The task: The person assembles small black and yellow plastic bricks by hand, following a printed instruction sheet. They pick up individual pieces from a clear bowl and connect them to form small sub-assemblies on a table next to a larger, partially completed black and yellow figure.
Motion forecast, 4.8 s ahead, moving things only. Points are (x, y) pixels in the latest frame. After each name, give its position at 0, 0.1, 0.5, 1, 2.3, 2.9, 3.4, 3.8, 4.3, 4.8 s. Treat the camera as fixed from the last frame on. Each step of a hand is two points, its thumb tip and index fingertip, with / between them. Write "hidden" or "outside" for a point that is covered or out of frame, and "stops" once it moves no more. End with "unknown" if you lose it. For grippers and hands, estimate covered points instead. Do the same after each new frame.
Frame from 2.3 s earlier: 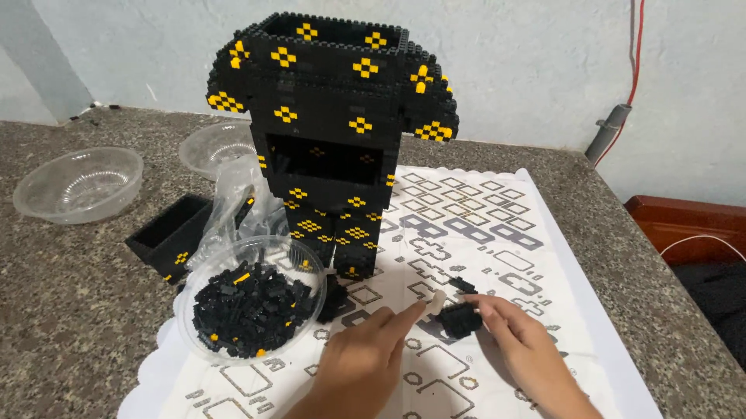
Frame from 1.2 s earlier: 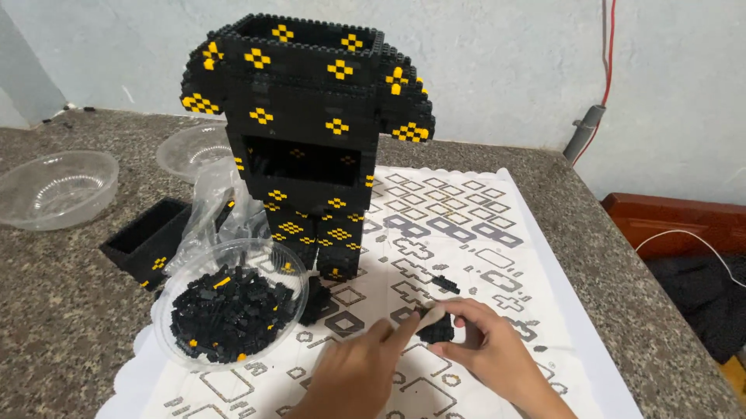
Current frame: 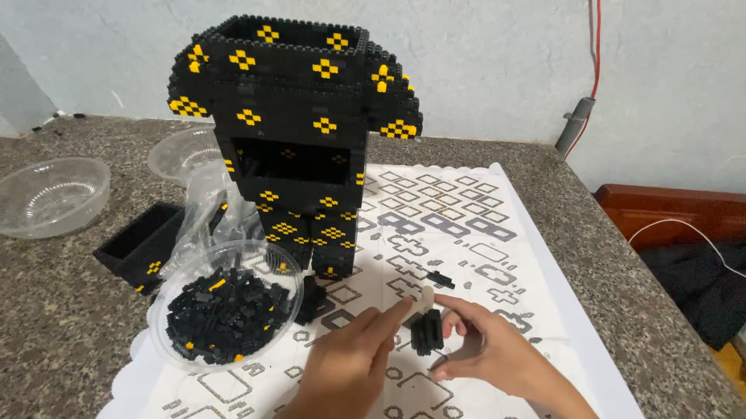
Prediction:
small white plastic hammer: (422, 303) (423, 302) (430, 322) (441, 317) (413, 307) (407, 302) (412, 295) (412, 299) (397, 281) (408, 289)
left hand: (386, 337)/(408, 298) (387, 339)/(409, 299) (390, 355)/(413, 318) (404, 344)/(431, 316) (383, 340)/(402, 306) (383, 338)/(398, 302) (387, 331)/(401, 292) (384, 334)/(406, 294) (376, 310)/(391, 282) (384, 315)/(400, 295)
right hand: (434, 373)/(428, 295) (428, 368)/(431, 306) (423, 357)/(424, 309) (425, 359)/(419, 306) (437, 345)/(422, 302) (435, 344)/(419, 301) (435, 351)/(422, 309) (431, 350)/(420, 309) (438, 334)/(425, 298) (441, 312)/(434, 309)

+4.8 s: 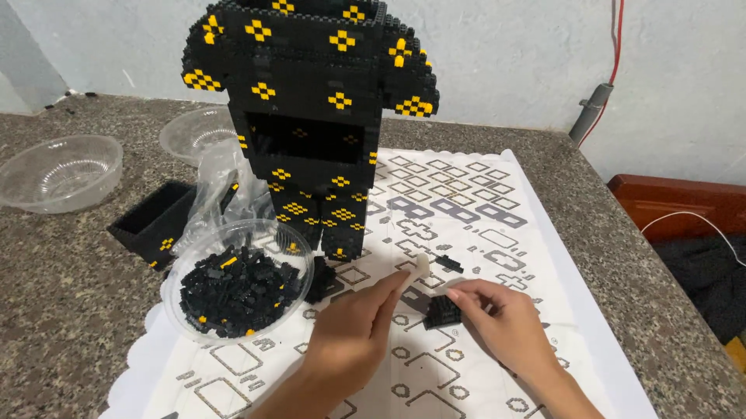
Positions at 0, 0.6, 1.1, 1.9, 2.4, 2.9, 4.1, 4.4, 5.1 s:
small white plastic hammer: (418, 269) (455, 310) (441, 319) (408, 278) hidden hidden hidden hidden (396, 299)
black brick sub-assembly: (443, 312) (444, 308) (445, 305) (445, 293) (441, 333) (444, 336) (425, 313) (427, 318) (440, 304)
left hand: (394, 293)/(410, 275) (416, 326)/(448, 306) (402, 330)/(434, 318) (376, 306)/(399, 277) (430, 331)/(447, 310) (440, 342)/(448, 318) (437, 338)/(427, 293) (432, 350)/(424, 291) (388, 300)/(387, 275)
right hand: (450, 293)/(443, 290) (442, 329)/(439, 295) (444, 329)/(439, 292) (463, 301)/(439, 279) (456, 328)/(429, 289) (456, 326)/(424, 302) (439, 320)/(417, 316) (437, 319)/(417, 307) (453, 302)/(443, 314)

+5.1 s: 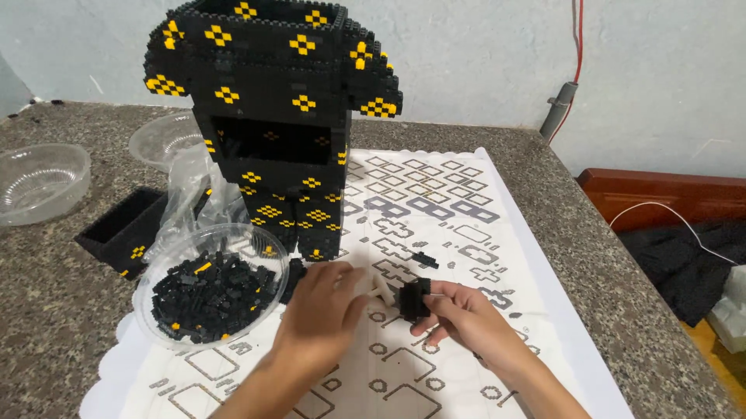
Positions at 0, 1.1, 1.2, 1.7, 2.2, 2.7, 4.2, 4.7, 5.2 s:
black brick sub-assembly: (414, 299) (428, 294) (427, 295) (423, 299) (434, 292) (427, 294) (431, 299) (441, 294) (444, 291)
black brick sub-assembly: (295, 277) (328, 274) (342, 277) (374, 290) (356, 285) (346, 283) (347, 282) (349, 285) (363, 287)
left hand: (363, 297)/(362, 273) (314, 282)/(329, 257) (328, 273)/(343, 258) (368, 300)/(375, 276) (332, 301)/(368, 277) (295, 300)/(341, 256) (332, 270)/(349, 259) (343, 276)/(355, 263) (349, 282)/(365, 281)
right hand: (427, 296)/(417, 308) (431, 300)/(414, 287) (435, 302)/(413, 277) (434, 313)/(411, 281) (430, 290)/(419, 274) (425, 287)/(423, 287) (425, 290)/(428, 277) (443, 280)/(445, 272) (445, 278)/(450, 279)

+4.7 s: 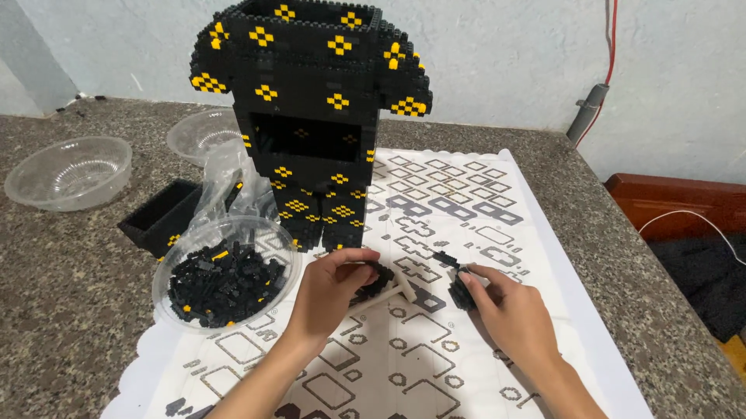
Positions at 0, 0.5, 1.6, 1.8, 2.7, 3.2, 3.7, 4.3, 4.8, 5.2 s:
black brick sub-assembly: (463, 292) (466, 289) (437, 294) (426, 295) (420, 297) (448, 299) hidden hidden (469, 283) (469, 284)
black brick sub-assembly: (373, 279) (386, 281) hidden hidden (360, 267) (364, 267) (355, 277) (357, 284) (362, 288) (362, 289)
small black brick strip: (445, 258) (445, 258) (445, 258) (445, 258) (445, 258) (445, 258) (437, 261) (440, 276) (462, 271) (457, 274)
small black brick piece: hidden hidden (384, 273) (409, 280) (411, 303) hidden hidden hidden hidden hidden
left hand: (367, 270)/(380, 258) (373, 276)/(388, 276) (366, 275)/(371, 277) (390, 283)/(389, 287) (414, 314)/(413, 298) (369, 286)/(366, 282) (360, 283)/(357, 262) (348, 274)/(347, 259) (360, 275)/(347, 257) (362, 277)/(351, 255)
right hand: (466, 278)/(467, 271) (468, 276)/(472, 278) (437, 296)/(455, 321) (429, 312)/(427, 287) (436, 305)/(424, 289) (443, 302)/(440, 291) (441, 290)/(437, 260) (449, 290)/(437, 268) (465, 284)/(460, 260) (450, 284)/(452, 257)

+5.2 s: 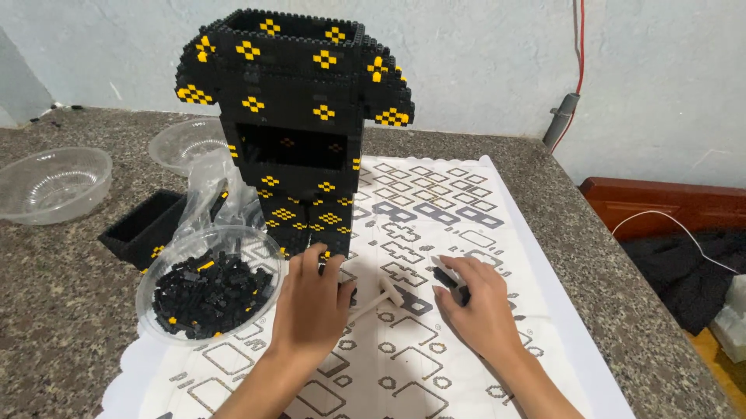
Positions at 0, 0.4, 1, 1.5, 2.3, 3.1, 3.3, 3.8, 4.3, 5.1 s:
black brick sub-assembly: (455, 286) (456, 286) (458, 285) (459, 284) (478, 295) (467, 280) (467, 278) (463, 275) (463, 275) (469, 274)
black brick sub-assembly: (351, 294) (350, 294) (351, 295) (343, 293) (345, 302) (349, 296) (341, 288) (338, 289) (334, 282) (334, 282)
left hand: (350, 283)/(338, 261) (353, 283)/(340, 263) (351, 280)/(341, 260) (320, 301)/(339, 262) (324, 298)/(350, 281) (354, 292)/(353, 274) (314, 298)/(345, 261) (327, 286)/(336, 256) (303, 295)/(339, 256) (377, 315)/(383, 305)
right hand: (436, 287)/(438, 260) (445, 283)/(435, 269) (444, 275)/(442, 273) (430, 292)/(446, 267) (456, 317)/(469, 256) (467, 302)/(476, 244) (472, 301)/(477, 254) (466, 299)/(473, 255) (442, 289)/(454, 253) (408, 311)/(403, 295)

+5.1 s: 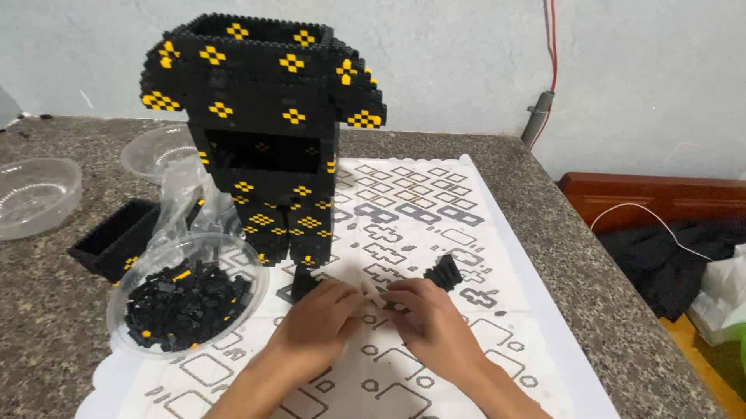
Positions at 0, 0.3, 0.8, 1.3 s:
left hand: (359, 318)/(365, 308) (358, 319)/(372, 312) (360, 317)/(379, 306) (414, 345)/(408, 300)
right hand: (388, 313)/(384, 297) (404, 305)/(397, 290) (500, 242)/(496, 236) (494, 269)/(505, 246)

